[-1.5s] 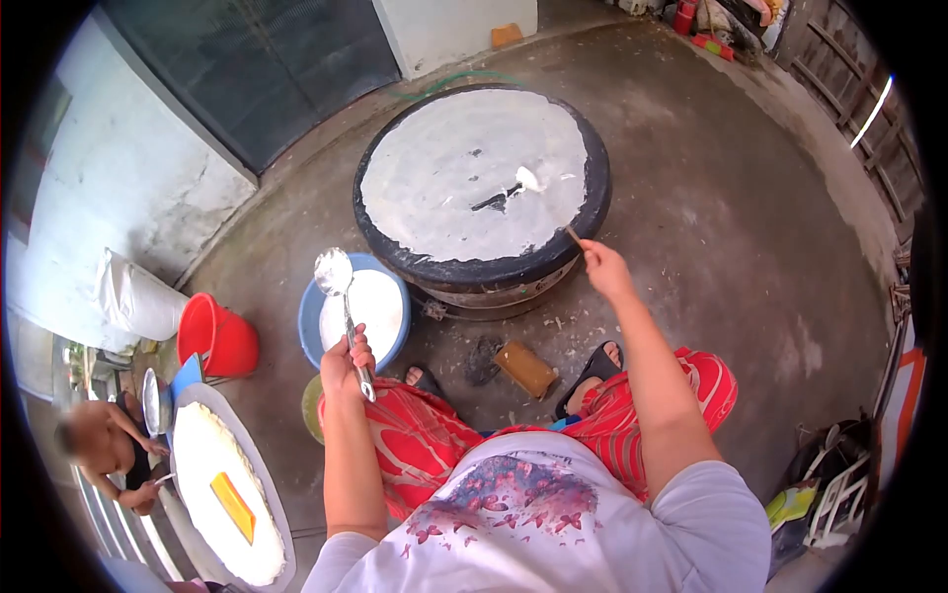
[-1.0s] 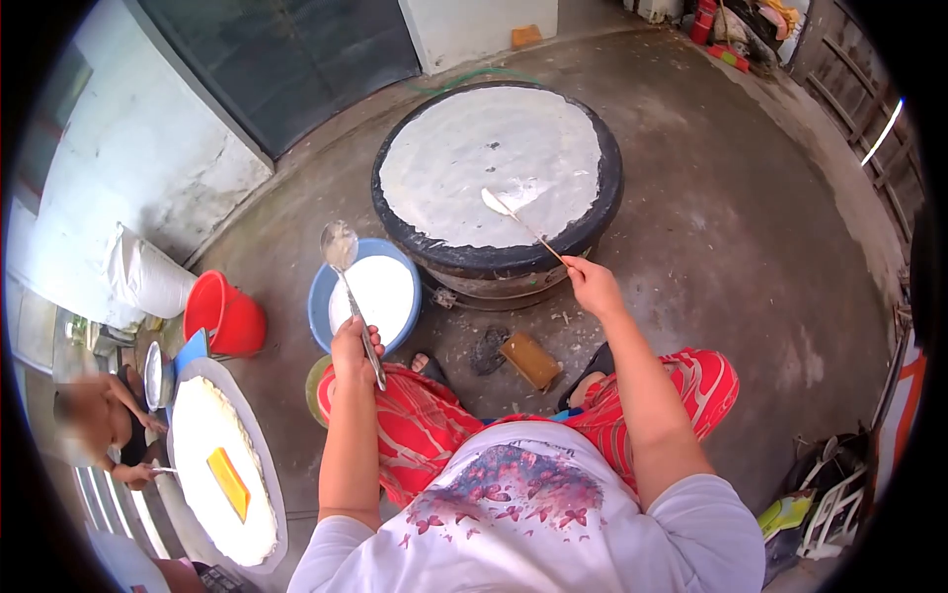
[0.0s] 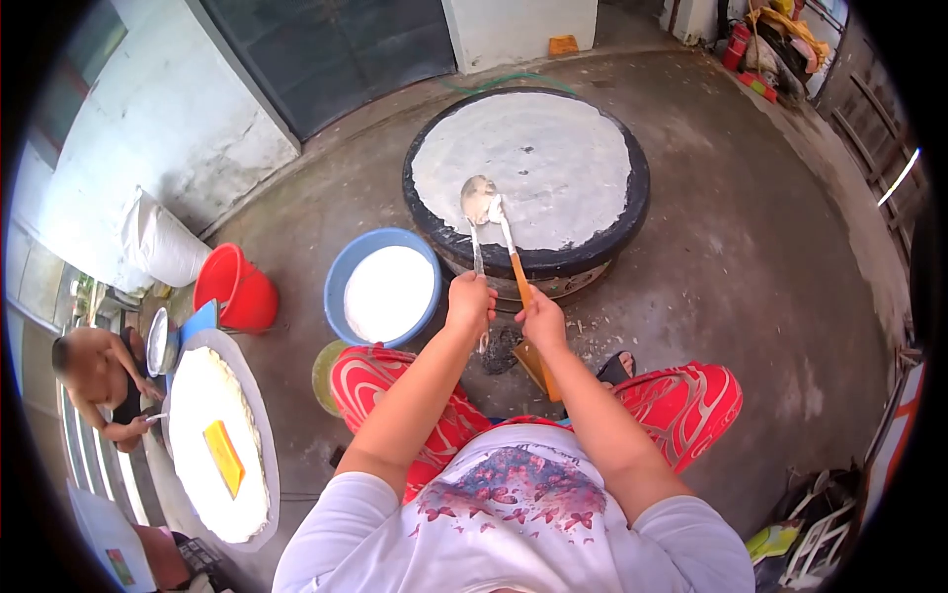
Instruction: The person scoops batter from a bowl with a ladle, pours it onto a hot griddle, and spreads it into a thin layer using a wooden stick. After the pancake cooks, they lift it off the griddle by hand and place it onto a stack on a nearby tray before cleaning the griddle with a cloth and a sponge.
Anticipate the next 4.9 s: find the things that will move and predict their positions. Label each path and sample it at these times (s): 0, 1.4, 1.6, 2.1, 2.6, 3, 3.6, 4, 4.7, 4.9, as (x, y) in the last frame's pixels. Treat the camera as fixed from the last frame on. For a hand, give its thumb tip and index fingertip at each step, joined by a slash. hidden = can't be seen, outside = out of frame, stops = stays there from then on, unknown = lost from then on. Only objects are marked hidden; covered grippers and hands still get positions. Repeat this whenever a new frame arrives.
metal ladle: (477, 249) (361, 335) (357, 324) (378, 325) stops
wooden spreading stick: (523, 282) (536, 271) (480, 290) (562, 240) (567, 213) (562, 220) (540, 198) (545, 236) (554, 251) (574, 266)
left hand: (483, 277)/(489, 278) (341, 338)/(353, 335) (347, 334)/(360, 334) (357, 377)/(371, 374) (340, 407)/(336, 391) (356, 404)/(327, 384) stops
right hand: (536, 300)/(533, 283) (542, 301)/(540, 283) (508, 317)/(501, 297) (572, 265)/(571, 245) (578, 243)/(578, 226) (565, 244)/(572, 220) (551, 222)/(550, 211) (564, 247)/(559, 233) (566, 265)/(562, 248) (580, 272)/(576, 256)

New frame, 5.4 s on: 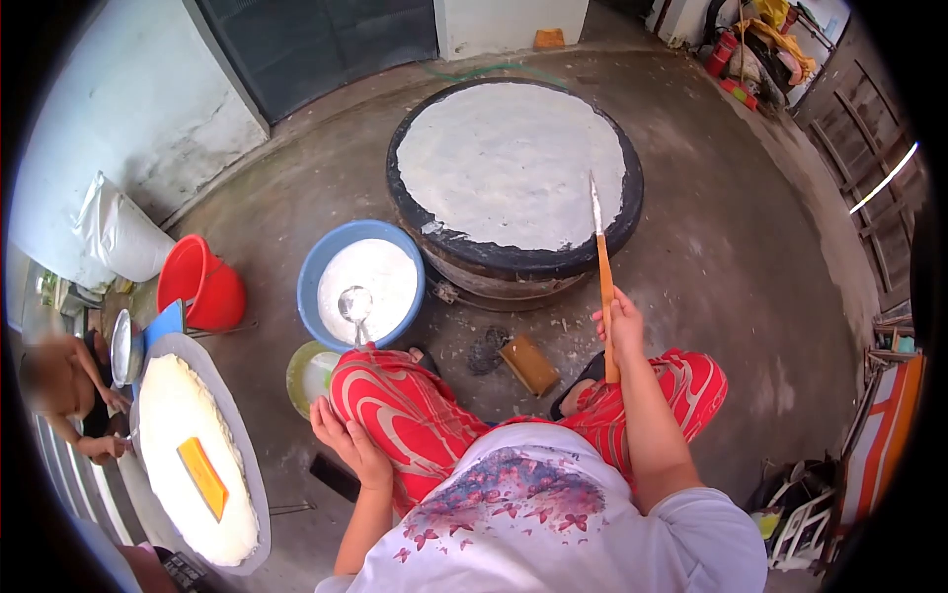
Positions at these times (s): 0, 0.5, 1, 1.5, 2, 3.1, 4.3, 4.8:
wooden spreading stick: (604, 271) (583, 264) (554, 257) (509, 238) (493, 234) (539, 202) (504, 172) (480, 162)
right hand: (615, 298)/(610, 284) (588, 304)/(589, 288) (566, 316)/(566, 287) (539, 283)/(532, 268) (531, 288)/(525, 267) (560, 237)/(552, 224) (521, 198)/(516, 190) (499, 193)/(500, 187)

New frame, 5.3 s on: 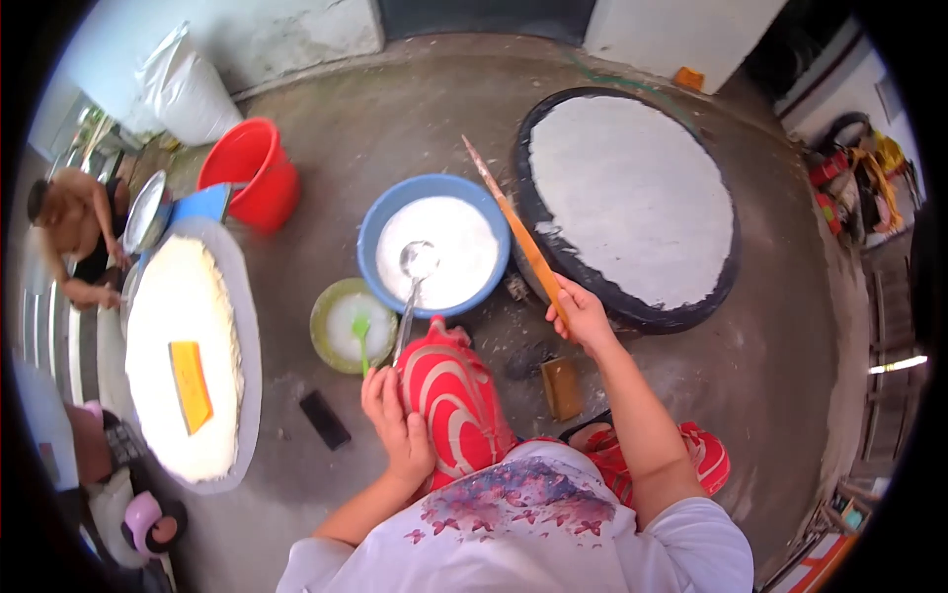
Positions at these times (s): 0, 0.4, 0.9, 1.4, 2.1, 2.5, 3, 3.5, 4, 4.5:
wooden spreading stick: (520, 233) (476, 256) (468, 258) stops
yellow scraper: (190, 385) (190, 385) (185, 381) (164, 379) (681, 289) (749, 269) (741, 186) (642, 85) (537, 242) (699, 267)
left hand: (419, 413)/(392, 373) (414, 414)/(384, 376) (208, 371)/(186, 386) (157, 384)/(149, 384) (509, 359)/(529, 307) (486, 374)/(469, 329) (529, 304)/(507, 269) (513, 295)/(485, 271) (493, 331)/(465, 298) (464, 374)/(452, 338)
right hand: (560, 291)/(551, 277) (491, 326)/(503, 306) (548, 390)/(546, 384) (538, 379)/(536, 370) (695, 297)/(710, 283) (757, 271)/(771, 269) (748, 185)/(763, 177) (659, 95)/(657, 74) (532, 212)/(524, 214) (711, 277)/(716, 273)

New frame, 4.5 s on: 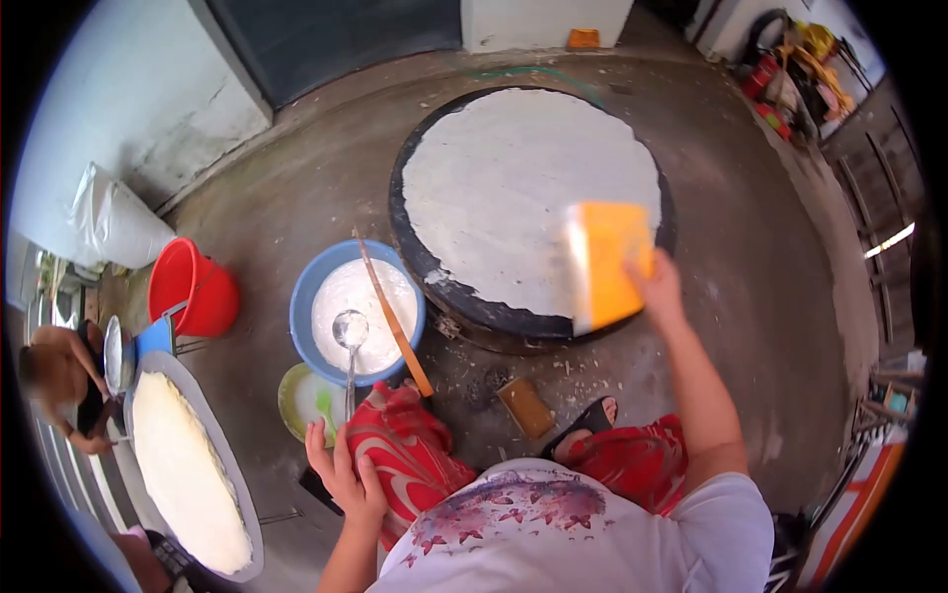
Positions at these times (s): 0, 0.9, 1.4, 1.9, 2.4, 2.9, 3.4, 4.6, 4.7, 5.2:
yellow scraper: (609, 264) (524, 425) (505, 417) (501, 418) (505, 428) (528, 408) (506, 254) (273, 480) (278, 463) (320, 440)
large thin pancake: (530, 200) (530, 200) (538, 189) (572, 159) (534, 230) (517, 221) (288, 190) (191, 481) stops
left hand: (364, 458)/(345, 430) (478, 340)/(484, 299) (531, 288)/(533, 285) (583, 208)/(588, 199) (506, 344)/(504, 309) (408, 208)/(400, 211) (83, 255)/(79, 251) (231, 566)/(224, 559) stops
right hand: (627, 270)/(634, 261) (535, 429)/(538, 407) (530, 426)/(524, 416) (527, 426)/(526, 420) (536, 435)/(534, 429) (580, 402)/(575, 383) (531, 155)/(608, 69) (215, 431)/(196, 402) (221, 412)/(209, 384) (287, 425)/(294, 426)

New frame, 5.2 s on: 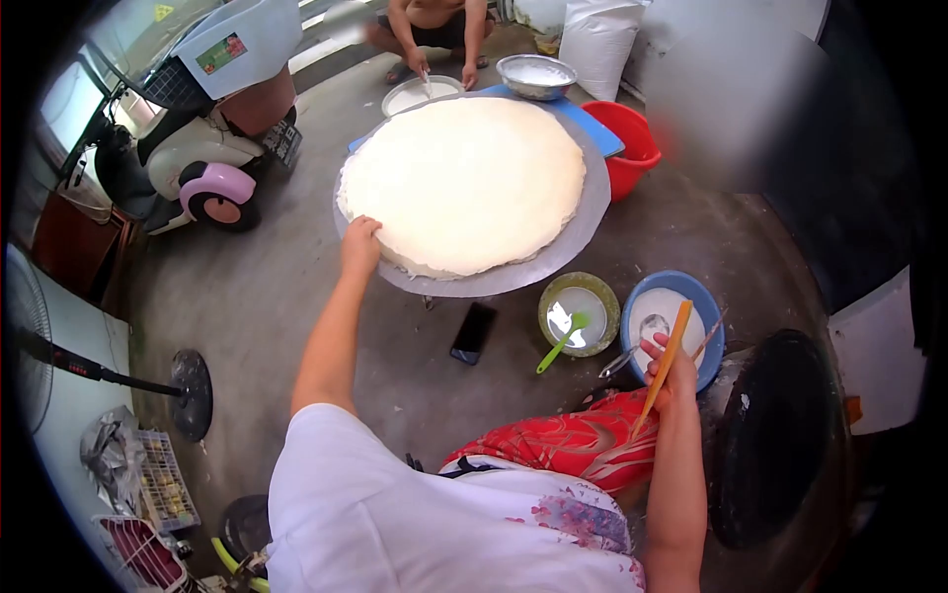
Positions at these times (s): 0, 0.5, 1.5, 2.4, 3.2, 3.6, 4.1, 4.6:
yellow scraper: (664, 365) (662, 359) (747, 448) (740, 430) (751, 439) (740, 434) (735, 473) (733, 490)
left hand: (372, 233)/(379, 227) (380, 243)/(381, 228) (603, 367)/(612, 357) (725, 370)/(726, 382) (721, 373)/(722, 384) (723, 371)/(724, 382) (732, 345)/(741, 371) (772, 523)/(793, 560)
right hand: (673, 333)/(660, 335) (685, 333)/(656, 337) (753, 451)/(758, 453) (746, 436)/(753, 438) (754, 444)/(778, 435) (750, 443)/(775, 431) (739, 485)/(757, 481) (734, 505)/(749, 503)

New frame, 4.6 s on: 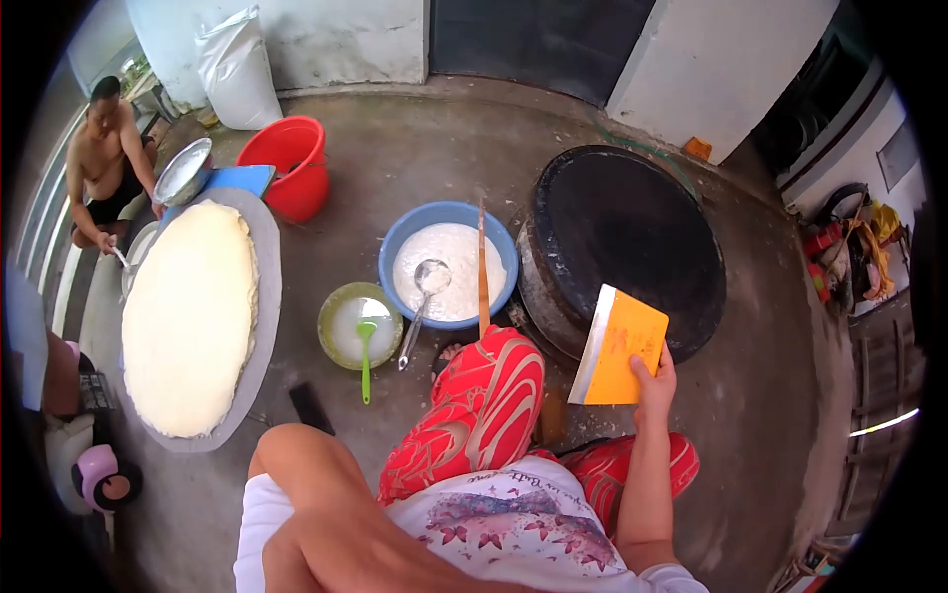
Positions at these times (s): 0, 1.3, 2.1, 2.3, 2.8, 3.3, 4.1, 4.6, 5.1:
yellow scraper: (619, 347) (217, 305) stops
left hand: outside (217, 323)/(223, 321) (392, 412)/(382, 391) (394, 415)/(384, 392) (405, 419)/(396, 398) (410, 422)/(397, 394) (462, 418)/(442, 368) (477, 399)/(453, 348) (474, 394)/(453, 346)
right hand: (634, 358)/(652, 339) (513, 427)/(502, 408) outside outside outside outside (572, 386)/(574, 392) (519, 385)/(514, 371) (529, 391)/(528, 383)

